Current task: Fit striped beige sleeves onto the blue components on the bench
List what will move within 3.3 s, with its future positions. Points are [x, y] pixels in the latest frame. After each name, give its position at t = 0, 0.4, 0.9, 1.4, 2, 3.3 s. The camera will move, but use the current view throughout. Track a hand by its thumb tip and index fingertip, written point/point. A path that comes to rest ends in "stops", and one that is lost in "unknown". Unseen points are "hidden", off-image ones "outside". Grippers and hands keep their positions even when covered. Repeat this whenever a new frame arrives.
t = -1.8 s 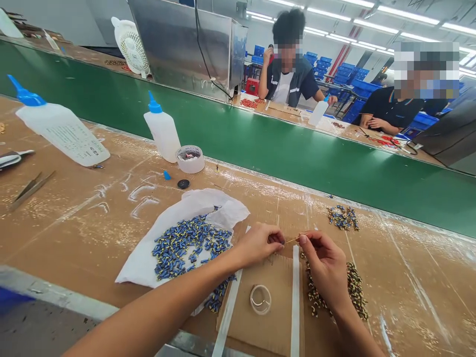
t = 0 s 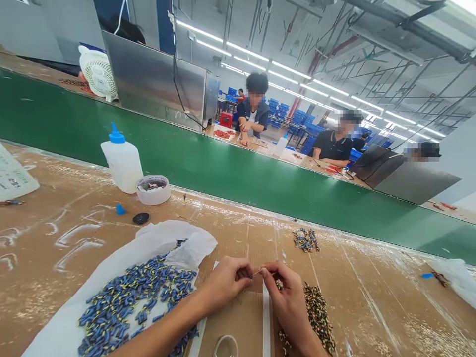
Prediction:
thin wooden glue stick: [257, 272] [257, 274] [256, 274] [257, 282] [263, 280] [231, 356]
left hand: [248, 281]/[252, 284] [247, 283]/[252, 285] [246, 283]/[251, 285] [247, 291]/[253, 290] [257, 290]/[260, 291] [256, 285]/[259, 287]
right hand: [264, 271]/[259, 277] [263, 273]/[258, 278] [263, 272]/[259, 279] [262, 285]/[259, 283] [268, 285]/[267, 286] [290, 280]/[288, 281]

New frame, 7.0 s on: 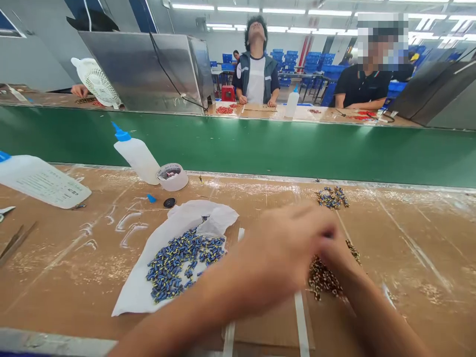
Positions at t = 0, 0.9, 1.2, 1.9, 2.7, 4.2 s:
small blue component: hidden [269, 233] [268, 234] [264, 245] [270, 242] [269, 244]
striped beige sleeve: hidden [272, 228] [271, 230] [266, 243] [273, 241] [271, 243]

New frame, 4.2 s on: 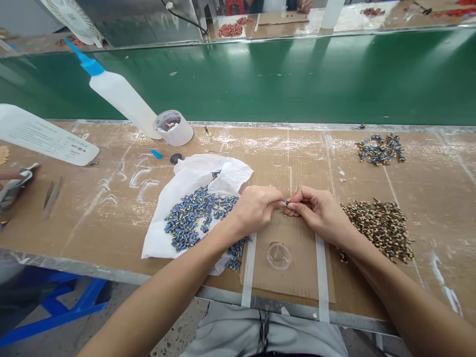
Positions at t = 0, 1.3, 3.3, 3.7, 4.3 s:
right hand: [288, 204]/[291, 211] [291, 198]/[289, 199] [331, 159]/[325, 162] [368, 151]/[360, 152] [375, 147]/[364, 148]

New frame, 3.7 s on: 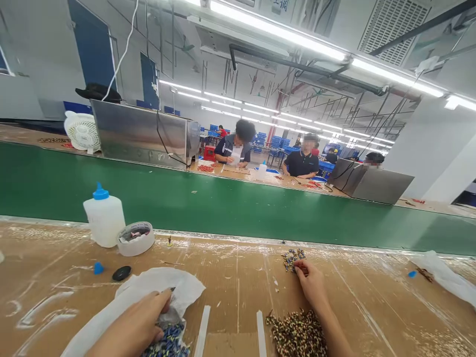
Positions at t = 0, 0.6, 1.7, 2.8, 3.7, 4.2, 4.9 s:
left hand: [151, 333]/[165, 316] [167, 305]/[176, 301] [237, 316]/[231, 314] [237, 321]/[236, 327] [235, 324]/[235, 327] [233, 321]/[233, 326] [231, 316]/[240, 317]
right hand: [296, 267]/[293, 267] [297, 264]/[294, 264] [236, 320]/[232, 317] [236, 317]/[236, 320] [255, 302]/[251, 301] [253, 306]/[249, 307] outside

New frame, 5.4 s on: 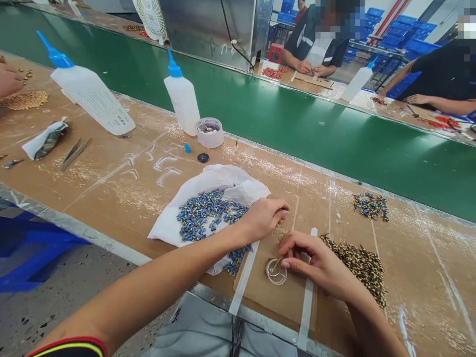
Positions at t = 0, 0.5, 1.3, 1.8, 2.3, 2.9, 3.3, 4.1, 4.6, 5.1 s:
thin wooden glue stick: [277, 265] [271, 263] [277, 259] [289, 249] [304, 217] [299, 220] [298, 220] [308, 232] [278, 264] [278, 264]
left hand: [285, 212]/[291, 216] [282, 211]/[288, 216] [284, 206]/[286, 212] [288, 220]/[291, 220] [291, 227]/[294, 227] [290, 228]/[293, 229] [289, 228]/[293, 230] [290, 229]/[292, 231] [293, 225]/[294, 226] [290, 223]/[291, 224]
right hand: [282, 260]/[281, 260] [272, 260]/[274, 264] [274, 260]/[276, 256] [296, 241]/[295, 244] [315, 219]/[313, 219] [309, 223]/[308, 221] [308, 225]/[305, 223] [319, 234]/[316, 233] [293, 258]/[282, 256] [323, 232]/[314, 233]

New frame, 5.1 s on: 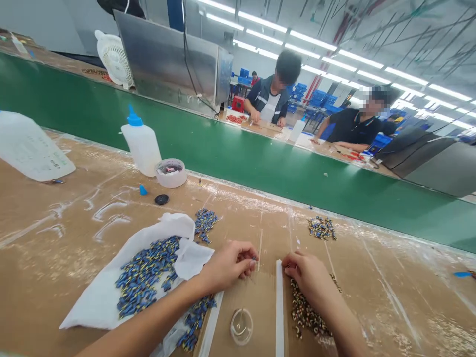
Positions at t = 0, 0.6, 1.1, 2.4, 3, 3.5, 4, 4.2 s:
striped beige sleeve: hidden hidden [277, 252] [262, 257] [259, 265] [264, 259] stops
left hand: [257, 264]/[259, 264] [260, 258]/[258, 261] [258, 258]/[264, 258] [254, 259]/[256, 265] [248, 268]/[253, 271] [259, 263]/[260, 254] [257, 261]/[254, 268] [255, 261]/[253, 268]
right hand: [292, 266]/[283, 269] [294, 253]/[293, 258] [279, 252]/[272, 250] [264, 262]/[264, 266] [258, 268]/[264, 277] [266, 259]/[266, 261] [265, 261]/[263, 260] [264, 261]/[262, 270]

